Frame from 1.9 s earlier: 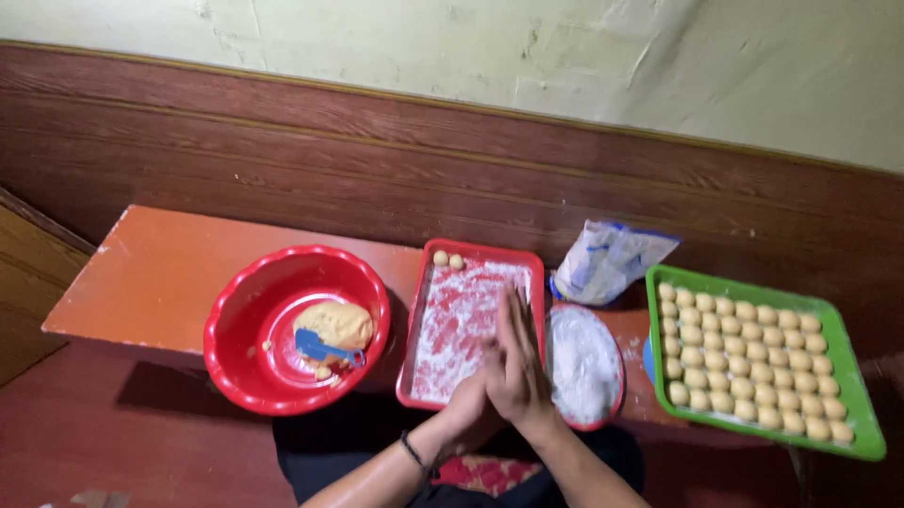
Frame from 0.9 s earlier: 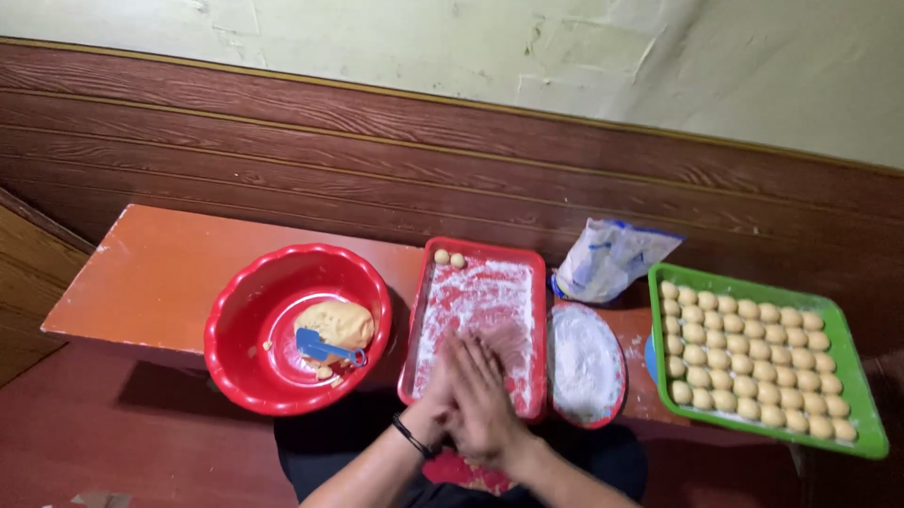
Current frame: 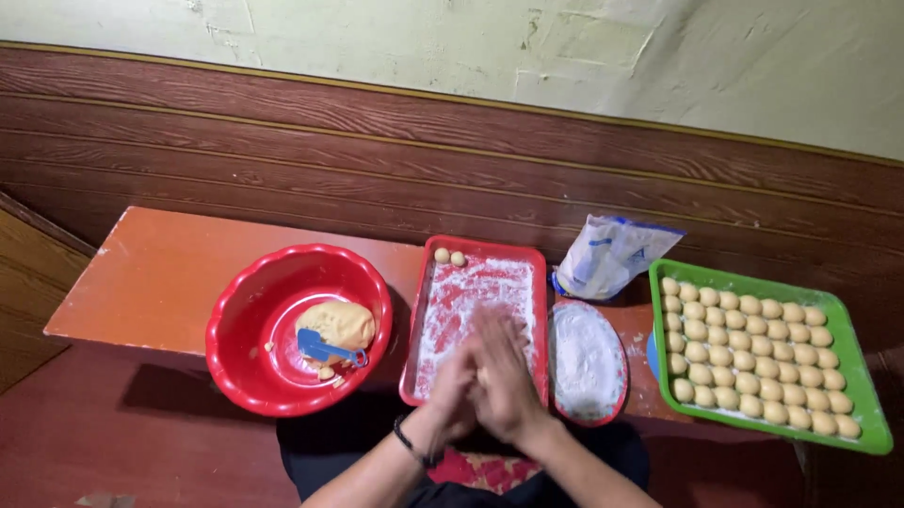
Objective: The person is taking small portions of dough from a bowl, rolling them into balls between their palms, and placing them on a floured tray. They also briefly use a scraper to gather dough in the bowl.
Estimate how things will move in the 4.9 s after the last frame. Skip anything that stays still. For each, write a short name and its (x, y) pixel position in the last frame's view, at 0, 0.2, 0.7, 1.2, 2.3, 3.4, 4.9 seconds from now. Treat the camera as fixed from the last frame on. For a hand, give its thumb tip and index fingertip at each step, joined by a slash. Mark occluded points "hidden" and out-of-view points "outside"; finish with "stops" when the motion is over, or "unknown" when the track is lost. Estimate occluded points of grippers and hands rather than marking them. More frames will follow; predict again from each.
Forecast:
left hand: (488, 365)/(511, 351) (478, 346)/(509, 336) (457, 311)/(507, 309) (461, 324)/(505, 318) (480, 341)/(513, 337) (483, 332)/(507, 330) (464, 329)/(495, 314)
right hand: (475, 372)/(477, 314) (477, 383)/(475, 312) (469, 353)/(479, 295) (469, 366)/(466, 310) (468, 368)/(471, 311) (463, 359)/(463, 300) (461, 371)/(459, 317)

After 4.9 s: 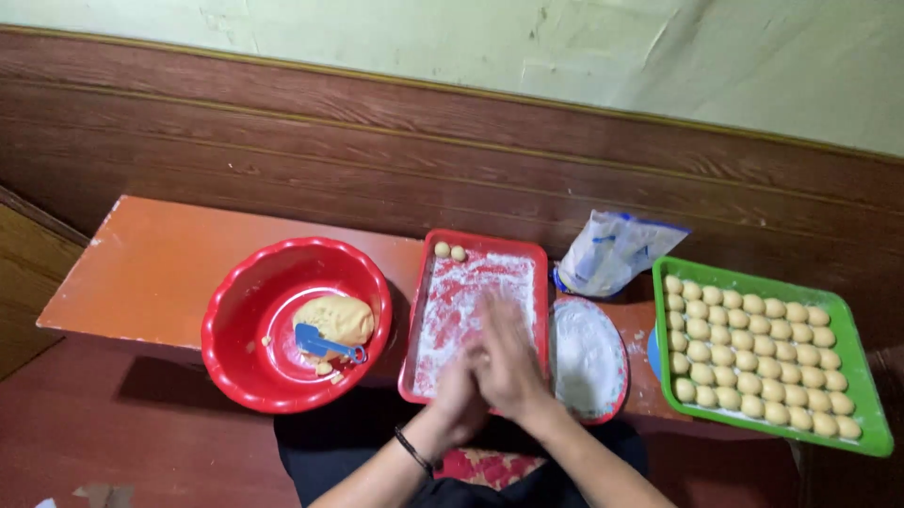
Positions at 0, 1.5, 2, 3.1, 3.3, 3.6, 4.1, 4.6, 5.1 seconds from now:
small round dough ball: hidden (486, 298) (474, 248) stops
left hand: (466, 317)/(497, 302) (470, 336)/(462, 326) (460, 348)/(465, 342) (459, 353)/(461, 348) (469, 363)/(458, 372) (475, 360)/(462, 373) stops
right hand: (463, 360)/(460, 305) (478, 308)/(479, 292) (477, 253)/(474, 241) (468, 318)/(466, 303) (474, 354)/(471, 343) (489, 368)/(489, 377) (491, 365)/(497, 381) (487, 367)/(493, 383) (488, 375)/(494, 386)

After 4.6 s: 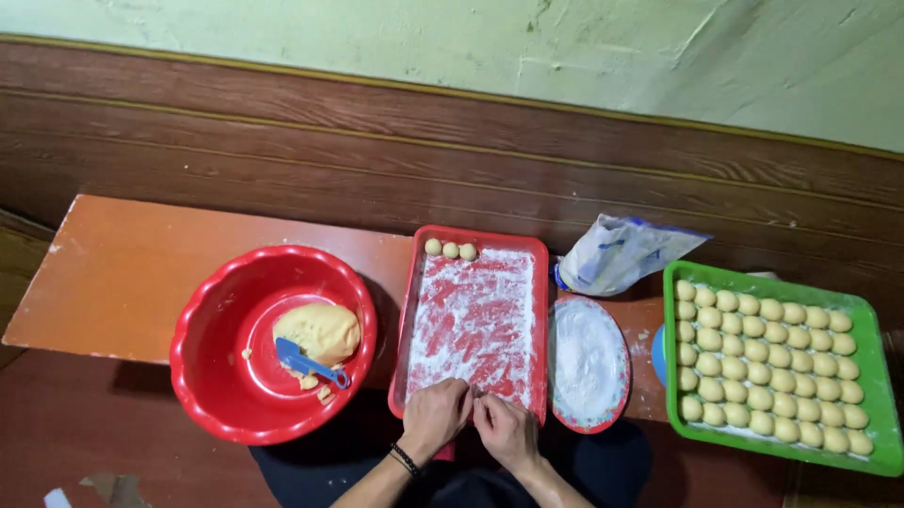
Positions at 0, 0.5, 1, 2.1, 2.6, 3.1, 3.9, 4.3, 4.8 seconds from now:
blue spatula scraper: (307, 363) (307, 363) (307, 363) (328, 313) (324, 314) (325, 307) (335, 318) (330, 326) (314, 353)
small piece of yellow dough: hidden hidden hidden hidden hidden hidden hidden (288, 323) (265, 309)
left hand: (470, 387)/(456, 400) (470, 392)/(457, 402) (467, 394)/(457, 393) (311, 349)/(305, 339) (327, 325)/(307, 306) (306, 325)/(295, 320) (292, 324)/(285, 319) (292, 325)/(286, 320) (272, 316)/(264, 284)
right hand: (479, 396)/(486, 413) (481, 402)/(488, 413) (480, 403)/(484, 409) (333, 338)/(337, 335) (326, 328)/(334, 335) (311, 330)/(323, 336) (325, 336)/(337, 341) (320, 341)/(331, 347) (308, 368)/(321, 356)

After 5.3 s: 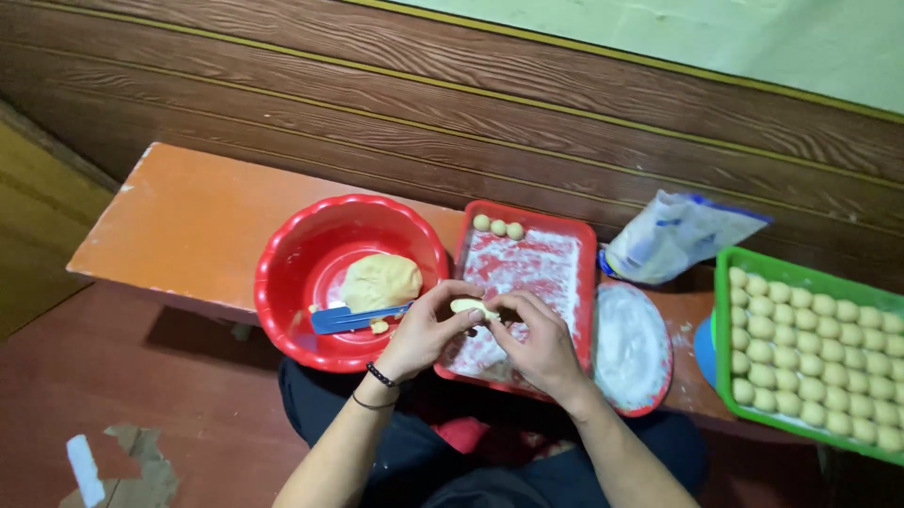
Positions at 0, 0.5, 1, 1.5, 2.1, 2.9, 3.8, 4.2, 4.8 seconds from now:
small piece of yellow dough: (470, 306) (403, 304) (375, 318) (502, 310) (541, 338) (541, 338) (553, 332) (541, 328) (508, 320)
left hand: (479, 313)/(481, 290) (404, 298)/(408, 290) (379, 290)/(387, 280) (505, 302)/(524, 298) (552, 339)/(551, 334) (551, 353)/(551, 348) (550, 346)/(552, 349) (544, 334)/(547, 341) (505, 317)/(508, 323)
right hand: (488, 320)/(484, 302) (475, 297)/(477, 277) (434, 318)/(423, 294) (506, 341)/(514, 311) (546, 357)/(553, 321) (552, 330)/(546, 316) (561, 329)/(550, 320) (551, 350)/(543, 305) (527, 343)/(526, 296)

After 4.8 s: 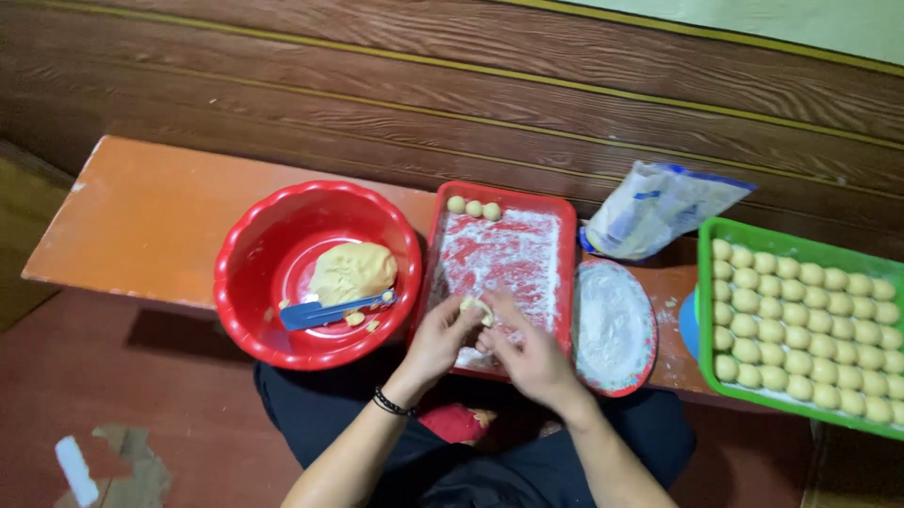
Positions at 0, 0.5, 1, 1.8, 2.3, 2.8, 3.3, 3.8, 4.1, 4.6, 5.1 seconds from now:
blue spatula scraper: (333, 310) (351, 307) (355, 309) (347, 304) stops
small piece of yellow dough: (477, 309) (309, 257) (313, 258) (330, 262) (337, 269) (329, 266) (325, 267) (333, 263) (325, 266) stops
left hand: (476, 305)/(480, 310) (300, 251)/(313, 249) (302, 254)/(314, 246) (314, 255)/(330, 253) (351, 266)/(356, 270) (331, 257)/(337, 263) (348, 265)/(346, 268) (355, 267)/(344, 257) (347, 264)/(340, 257) stops
right hand: (496, 333)/(494, 283) (368, 321)/(373, 326) (373, 286)/(386, 289) (362, 290)/(369, 277) (357, 273)/(352, 267) (363, 278)/(362, 270) (352, 271)/(348, 267) (357, 264)/(352, 256) (356, 269)/(349, 261) (354, 274)/(346, 250) (352, 275)/(342, 268)

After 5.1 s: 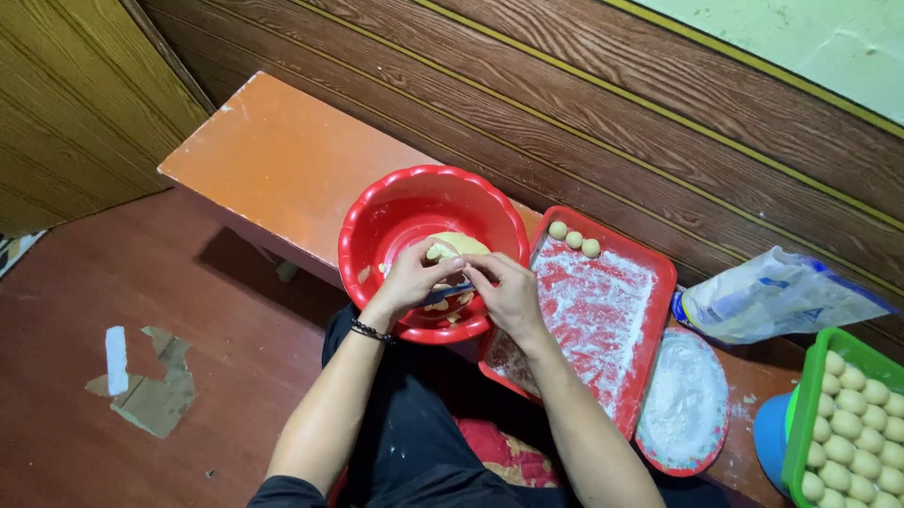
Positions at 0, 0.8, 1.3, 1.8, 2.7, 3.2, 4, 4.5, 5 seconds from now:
small piece of yellow dough: (444, 254) (497, 279) (612, 380) (618, 376) (629, 358) (598, 352) (607, 354) (587, 364) (605, 360)
left hand: (463, 254)/(455, 249) (506, 278)/(505, 269) (627, 372)/(621, 395) (610, 358)/(610, 375) (620, 369)/(623, 379) (605, 352)/(606, 371) (604, 370)/(602, 368) (581, 344)/(588, 356) (593, 362)/(595, 366)
right hand: (468, 267)/(462, 257) (505, 284)/(510, 272) (613, 382)/(616, 360) (617, 379)/(621, 362) (632, 355)/(624, 329) (607, 385)/(610, 333) (613, 354)/(608, 349) (605, 368)/(597, 346) (606, 363)/(609, 328)

